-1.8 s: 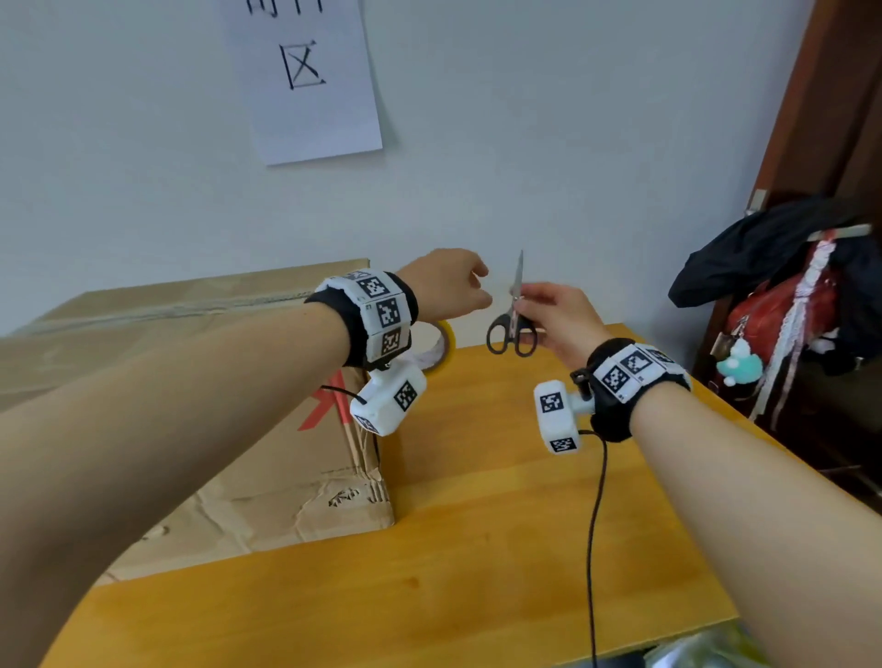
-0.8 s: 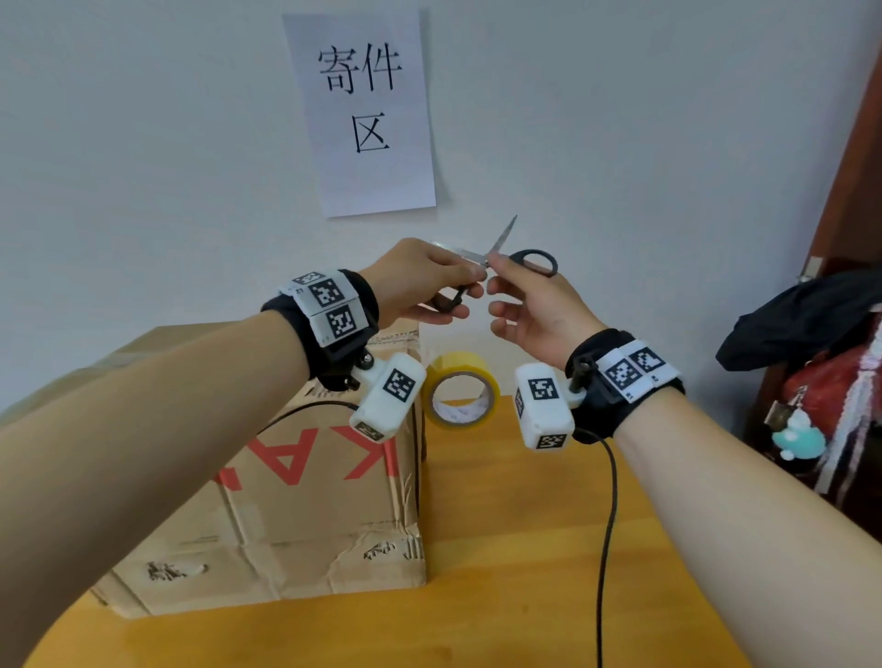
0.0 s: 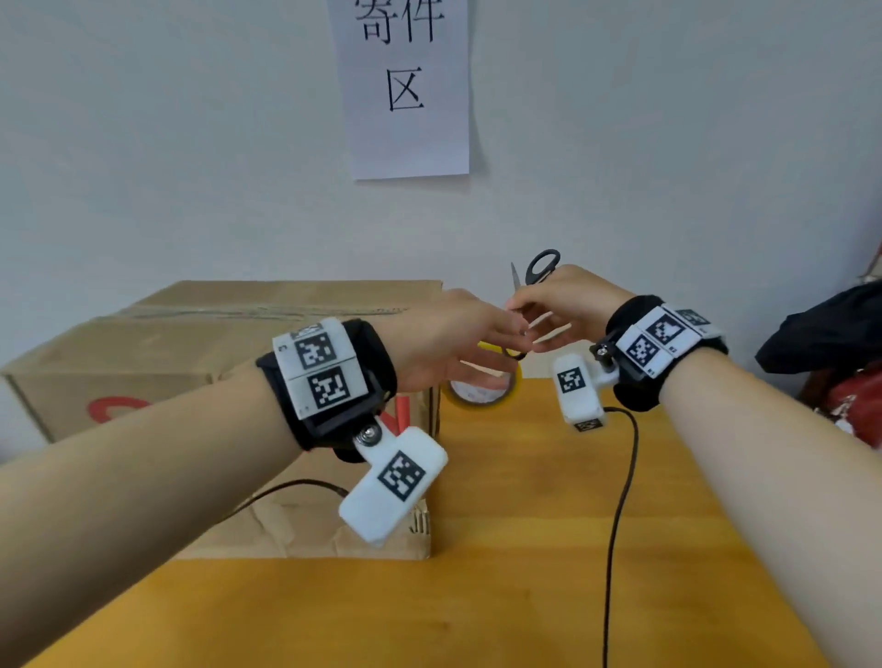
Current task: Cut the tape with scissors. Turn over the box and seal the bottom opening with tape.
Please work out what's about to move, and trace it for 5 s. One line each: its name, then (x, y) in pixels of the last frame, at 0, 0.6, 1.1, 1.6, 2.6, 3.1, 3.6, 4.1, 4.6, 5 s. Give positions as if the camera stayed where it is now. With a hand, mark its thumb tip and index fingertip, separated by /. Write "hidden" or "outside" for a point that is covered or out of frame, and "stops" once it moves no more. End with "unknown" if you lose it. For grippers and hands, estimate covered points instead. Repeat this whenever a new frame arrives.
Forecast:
black-handled scissors: (524, 296) (531, 295) (501, 297) (490, 309) (511, 292) (575, 429) (572, 489) stops
yellow tape roll: (481, 377) (478, 365) (479, 367) (478, 362) (485, 385) (527, 436) (572, 467) (677, 491) hidden hidden
left hand: (519, 328)/(529, 337) (512, 360)/(518, 369) (479, 335)/(489, 348) (484, 338)/(500, 339) (488, 356)/(501, 367) (501, 411)/(525, 423) (555, 424)/(578, 454) (652, 412)/(650, 425) (497, 263)/(505, 274) (428, 308)/(421, 315)
right hand: (507, 309)/(508, 317) (518, 306)/(525, 309) (487, 306)/(490, 307) (473, 317)/(480, 324) (497, 288)/(502, 296) (560, 440)/(569, 450) (560, 429)/(566, 448) (675, 480)/(670, 484) (485, 304)/(476, 344) (440, 318)/(439, 332)

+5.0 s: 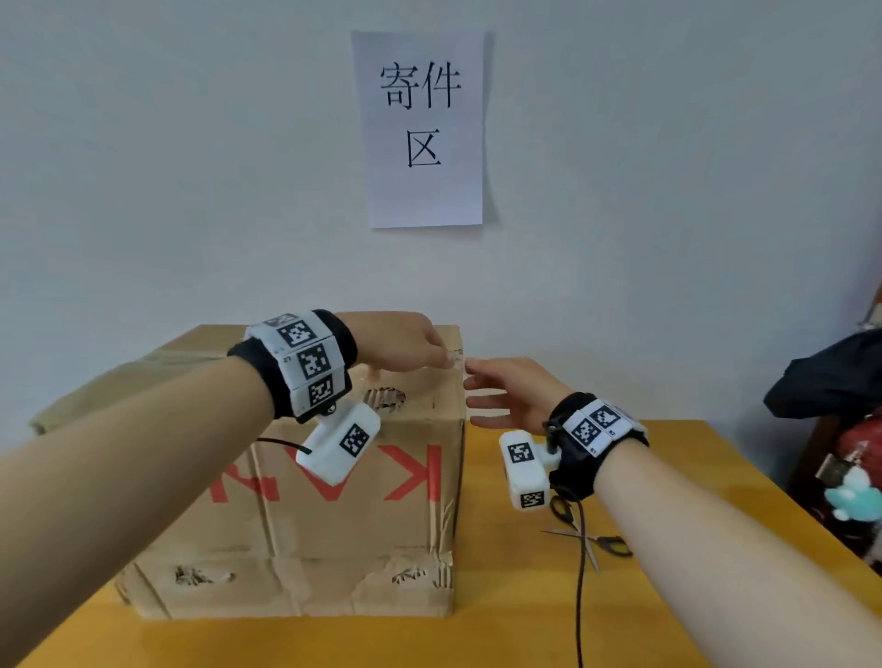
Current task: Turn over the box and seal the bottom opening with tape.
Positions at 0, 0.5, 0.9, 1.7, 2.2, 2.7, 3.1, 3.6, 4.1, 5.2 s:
cardboard box with red lettering: (283, 468) (283, 468) (283, 468) (280, 483) (328, 486) (395, 494) (384, 494) (384, 481) (372, 485) (343, 544)
left hand: (454, 358)/(445, 364) (447, 368)/(450, 375) (427, 369)/(450, 370) (184, 391)/(162, 394) (192, 385)/(169, 390) (228, 397)/(217, 440) (228, 399)/(226, 415) (246, 375)/(255, 381) (228, 379)/(242, 381) (326, 438)/(286, 424)
right hand: (462, 366)/(461, 379) (457, 371)/(463, 389) (472, 403)/(473, 422) (419, 371)/(433, 391) (399, 385)/(433, 383) (396, 382)/(413, 371) (290, 398)/(324, 383) (289, 402)/(311, 378) (298, 392)/(306, 391) (381, 483)/(387, 418)

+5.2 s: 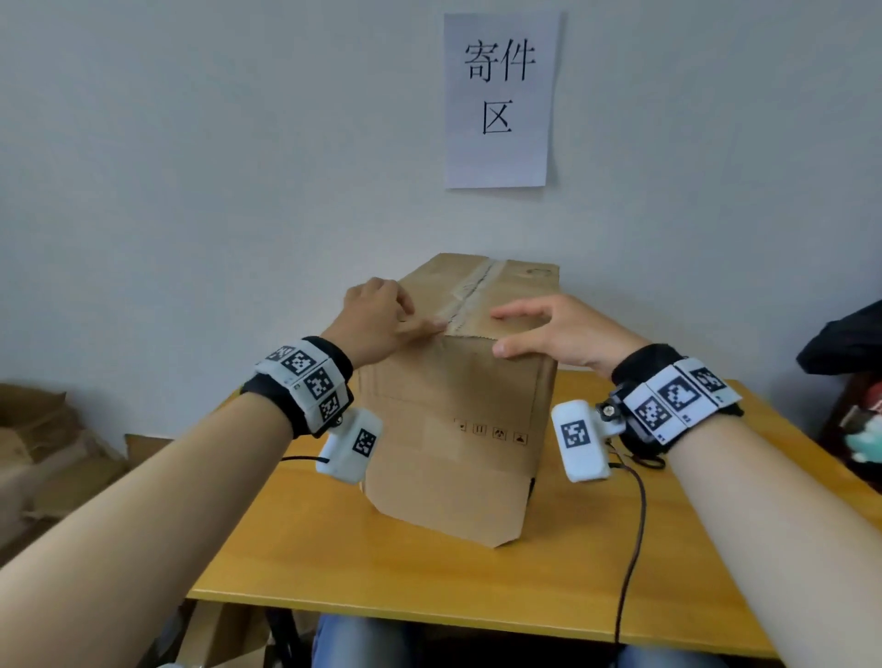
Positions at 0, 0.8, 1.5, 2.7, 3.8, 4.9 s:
yellow tape roll: hidden hidden (737, 452) (490, 252) (501, 244) (501, 243)
cardboard box with red lettering: (458, 393) (488, 361) stops
left hand: (445, 321)/(410, 316) (510, 301)/(524, 299) (647, 358)/(681, 364) (443, 245)/(440, 237) (492, 221)/(489, 215) (492, 221)/(483, 217)
right hand: (490, 346)/(488, 310) (564, 293)/(557, 287) (678, 466)/(702, 480) (488, 245)/(486, 238) (496, 228)/(482, 241) (506, 231)/(489, 233)

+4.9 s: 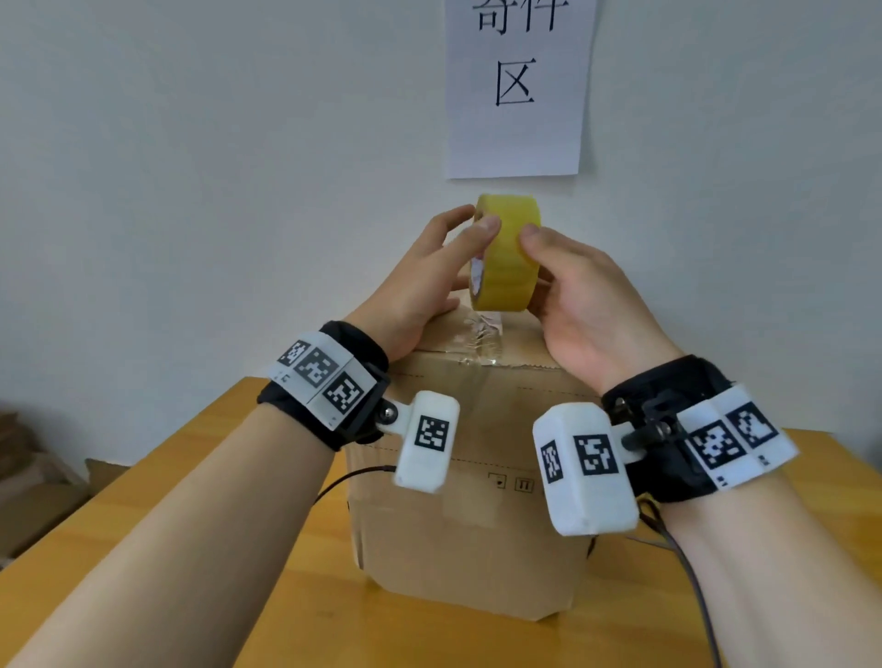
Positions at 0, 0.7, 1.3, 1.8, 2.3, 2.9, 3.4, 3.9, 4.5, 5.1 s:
yellow tape roll: (504, 253) (502, 271) (499, 271) (497, 270) stops
left hand: (498, 215)/(487, 210) (524, 270)/(487, 208) (488, 220)/(482, 213) (482, 215)/(479, 216) (470, 223)/(474, 215) (491, 220)/(470, 212) (473, 214)/(459, 221) (472, 216)/(455, 222) (482, 220)/(464, 223) (493, 224)/(470, 219)
right hand: (521, 232)/(493, 236) (511, 245)/(498, 247) (490, 280)/(483, 252) (489, 279)/(482, 256) (506, 262)/(483, 246) (521, 239)/(497, 243) (523, 274)/(499, 229) (521, 266)/(502, 229) (523, 261)/(504, 236) (527, 272)/(501, 230)

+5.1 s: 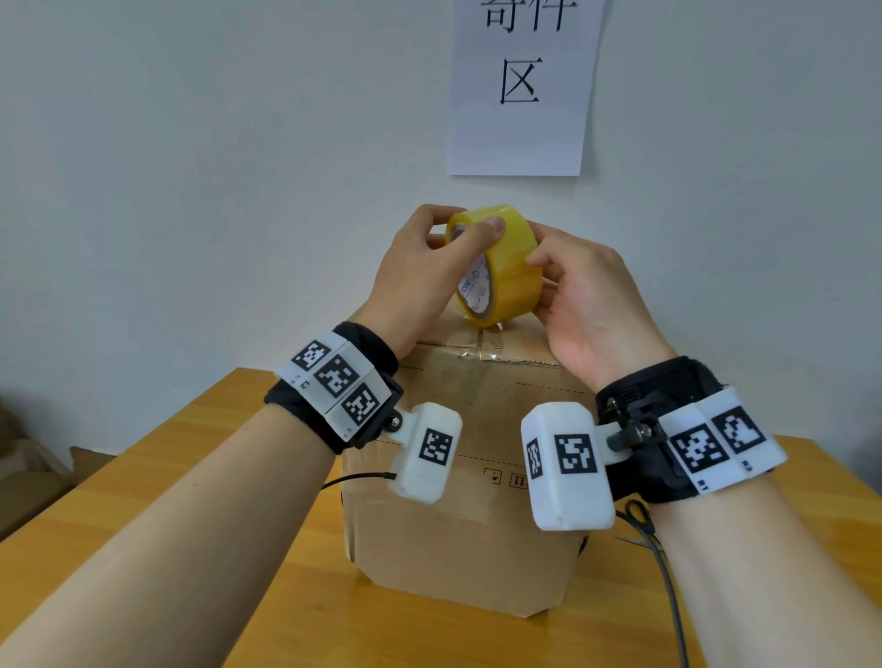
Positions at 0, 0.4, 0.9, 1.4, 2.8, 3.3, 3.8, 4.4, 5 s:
yellow tape roll: (493, 264) (495, 267) (492, 265) (489, 264) (483, 265) (509, 231) (508, 219) (508, 229) (503, 227)
left hand: (497, 217)/(473, 212) (502, 219)/(476, 211) (471, 210)/(482, 205) (500, 219)/(474, 201) (453, 203)/(449, 231) (528, 249)/(476, 196) (507, 220)/(472, 209) (493, 206)/(505, 243) (488, 200)/(490, 222)
right hand: (528, 267)/(504, 224) (532, 280)/(500, 225) (514, 241)/(504, 233) (512, 268)/(494, 230) (499, 237)/(492, 248) (571, 209)/(538, 218) (569, 211)/(542, 225) (529, 214)/(518, 221) (534, 208)/(522, 212)

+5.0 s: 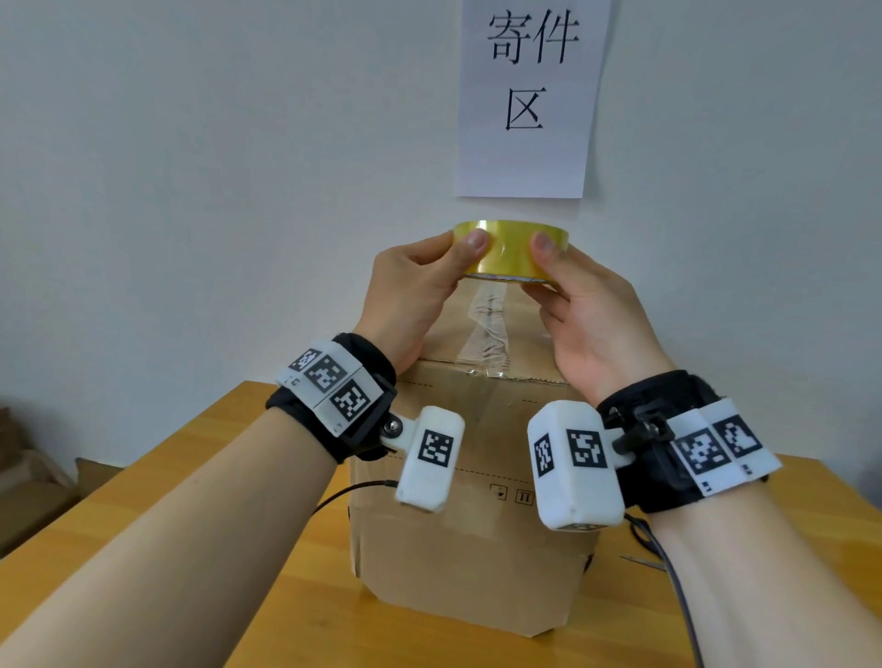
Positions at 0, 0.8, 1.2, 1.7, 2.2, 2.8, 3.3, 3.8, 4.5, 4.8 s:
yellow tape roll: (510, 251) (502, 262) (511, 269) (497, 263) (489, 274) (487, 276) (492, 279) (491, 281) (480, 273) (513, 281)
left hand: (495, 226)/(497, 245) (512, 244)/(494, 249) (495, 254)/(465, 218) (497, 230)/(447, 205) (480, 227)/(462, 223) (474, 221)/(460, 227) (485, 228)/(466, 229) (495, 228)/(466, 232) (445, 212)/(481, 242) (468, 233)/(476, 236)
right hand: (540, 234)/(527, 236) (535, 235)/(519, 231) (547, 232)/(546, 230) (523, 253)/(511, 244) (518, 284)/(501, 245) (520, 284)/(502, 243) (527, 257)/(510, 257) (525, 286)/(506, 252) (495, 283)/(487, 264) (528, 262)/(512, 249)

